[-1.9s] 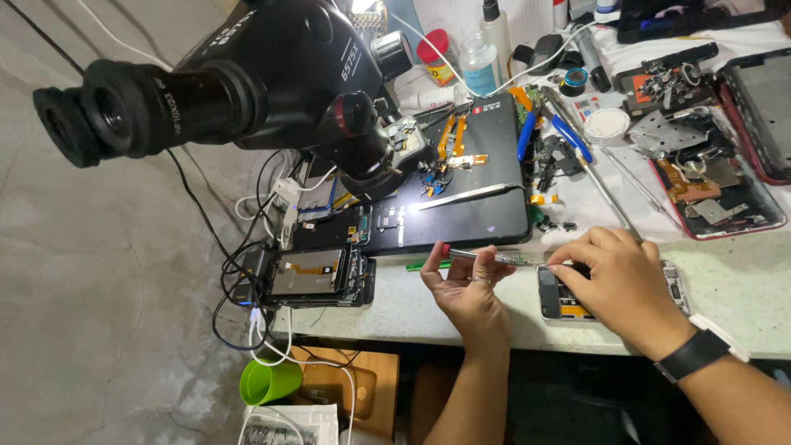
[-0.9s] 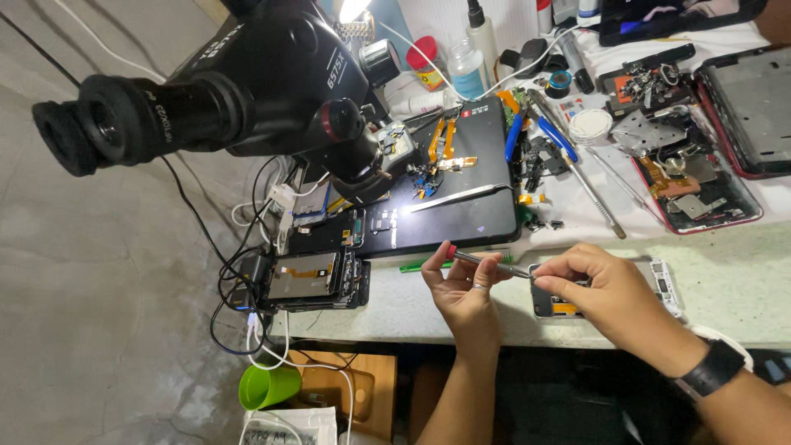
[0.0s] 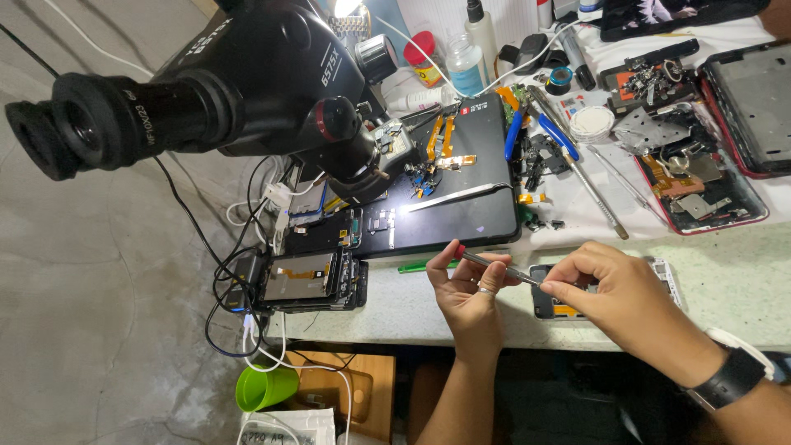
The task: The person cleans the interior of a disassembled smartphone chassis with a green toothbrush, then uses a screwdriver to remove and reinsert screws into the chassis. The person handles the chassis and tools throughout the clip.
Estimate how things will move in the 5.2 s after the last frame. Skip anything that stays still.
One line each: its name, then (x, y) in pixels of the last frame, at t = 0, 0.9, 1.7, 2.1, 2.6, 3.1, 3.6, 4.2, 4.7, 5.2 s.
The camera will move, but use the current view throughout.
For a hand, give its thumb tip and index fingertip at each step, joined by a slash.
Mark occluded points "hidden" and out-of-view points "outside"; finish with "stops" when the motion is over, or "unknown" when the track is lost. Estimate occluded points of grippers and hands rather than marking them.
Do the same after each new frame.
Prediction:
silver precision screwdriver with red cap: (498, 266) (495, 266) (490, 265) (487, 265) (463, 272) (492, 290) (504, 292) (501, 286) (498, 286) (493, 286)
left hand: (497, 265)/(461, 242) (490, 262)/(454, 242) (484, 260)/(453, 244) (480, 259)/(450, 245) (474, 274)/(412, 266) (508, 294)/(450, 288) (516, 296)/(460, 292) (520, 291)/(461, 280) (521, 296)/(454, 280) (519, 293)/(453, 277)
right hand: (545, 286)/(555, 285) (551, 283)/(546, 284) (548, 279)/(551, 282) (556, 269)/(550, 269) (567, 270)/(562, 285) (568, 276)/(561, 289) stops

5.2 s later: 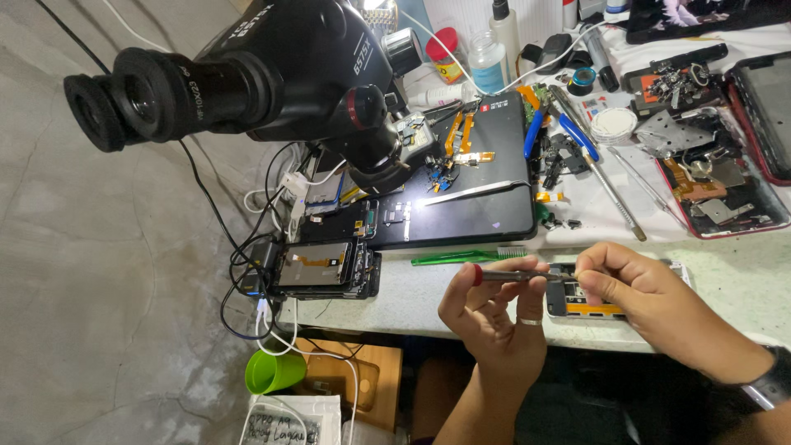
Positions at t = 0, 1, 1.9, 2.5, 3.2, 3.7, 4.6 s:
silver precision screwdriver with red cap: (514, 276) (518, 285) (511, 287) (518, 292) (535, 277) (547, 283) (547, 283)
left hand: (539, 284)/(475, 265) (536, 291)/(506, 274) (527, 295)/(483, 271) (540, 301)/(500, 278) (549, 295)/(537, 267) (549, 299)/(548, 267) (552, 289)/(548, 269)
right hand: (585, 277)/(582, 284) (585, 327)/(563, 306) (594, 325)/(591, 272) (597, 325)/(592, 273) (574, 318)/(569, 274) (555, 310)/(559, 301) (556, 312)/(561, 294)

